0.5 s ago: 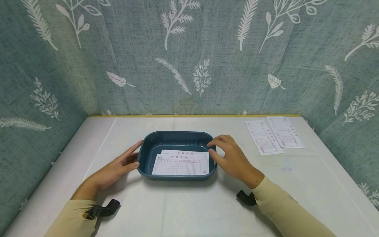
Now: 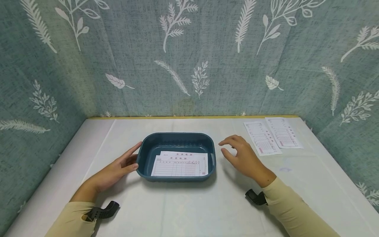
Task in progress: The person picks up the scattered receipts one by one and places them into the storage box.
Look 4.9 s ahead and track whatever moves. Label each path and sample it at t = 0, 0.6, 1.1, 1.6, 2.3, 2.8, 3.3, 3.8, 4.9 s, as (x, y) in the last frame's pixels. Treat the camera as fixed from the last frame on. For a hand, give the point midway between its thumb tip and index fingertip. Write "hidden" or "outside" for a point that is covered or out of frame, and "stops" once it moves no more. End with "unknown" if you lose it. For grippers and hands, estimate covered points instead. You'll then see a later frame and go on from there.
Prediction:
right hand: (215, 148) (230, 140) (240, 136) (246, 133) (253, 135) (253, 137) (253, 137) (254, 136) (254, 131)

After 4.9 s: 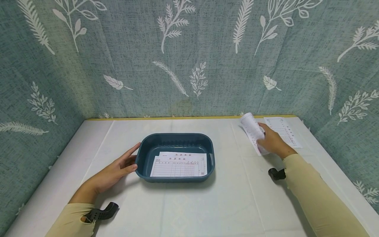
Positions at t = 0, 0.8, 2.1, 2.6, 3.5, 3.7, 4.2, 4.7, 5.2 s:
white paper receipt: (255, 133) (251, 140) (247, 137) (244, 136) (238, 137) (236, 136) (233, 136) (229, 138) (226, 139)
right hand: (253, 131) (252, 131) (252, 131) (251, 130) (244, 128) (244, 127) (242, 128) (239, 128) (236, 129)

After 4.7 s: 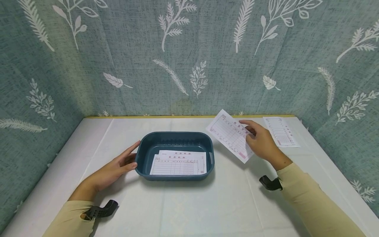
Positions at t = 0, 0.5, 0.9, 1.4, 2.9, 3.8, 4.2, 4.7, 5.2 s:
white paper receipt: (231, 136) (228, 137) (224, 138) (220, 140) (207, 142) (195, 148) (192, 150) (189, 150) (187, 150)
right hand: (238, 128) (235, 129) (231, 130) (228, 130) (214, 134) (201, 137) (197, 138) (192, 140) (190, 140)

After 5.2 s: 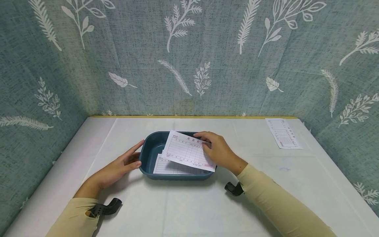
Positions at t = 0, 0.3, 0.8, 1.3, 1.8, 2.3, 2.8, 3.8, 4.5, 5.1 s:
white paper receipt: (190, 150) (188, 151) (185, 152) (185, 156) (185, 159) (184, 160) stops
right hand: (193, 140) (191, 140) (186, 139) (185, 141) (184, 146) (184, 150) (184, 152) (183, 154) stops

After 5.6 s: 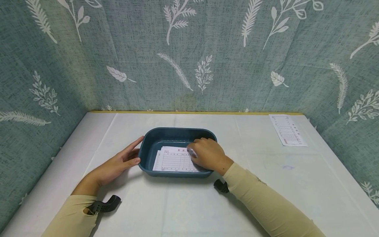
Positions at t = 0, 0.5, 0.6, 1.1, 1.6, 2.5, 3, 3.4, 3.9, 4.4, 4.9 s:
right hand: (184, 152) (188, 143) (192, 144) (210, 142) (229, 141) (247, 141) (253, 138) (261, 134) (271, 133) (277, 134) (284, 134)

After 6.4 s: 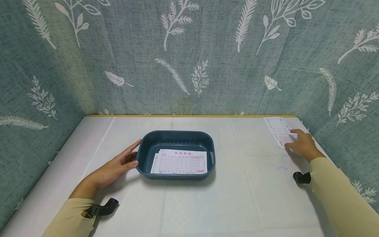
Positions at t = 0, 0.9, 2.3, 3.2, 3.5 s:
white paper receipt: (281, 132) (280, 130) (273, 130) (267, 132) (266, 132)
right hand: (284, 138) (284, 138) (281, 137) (273, 138) (272, 139)

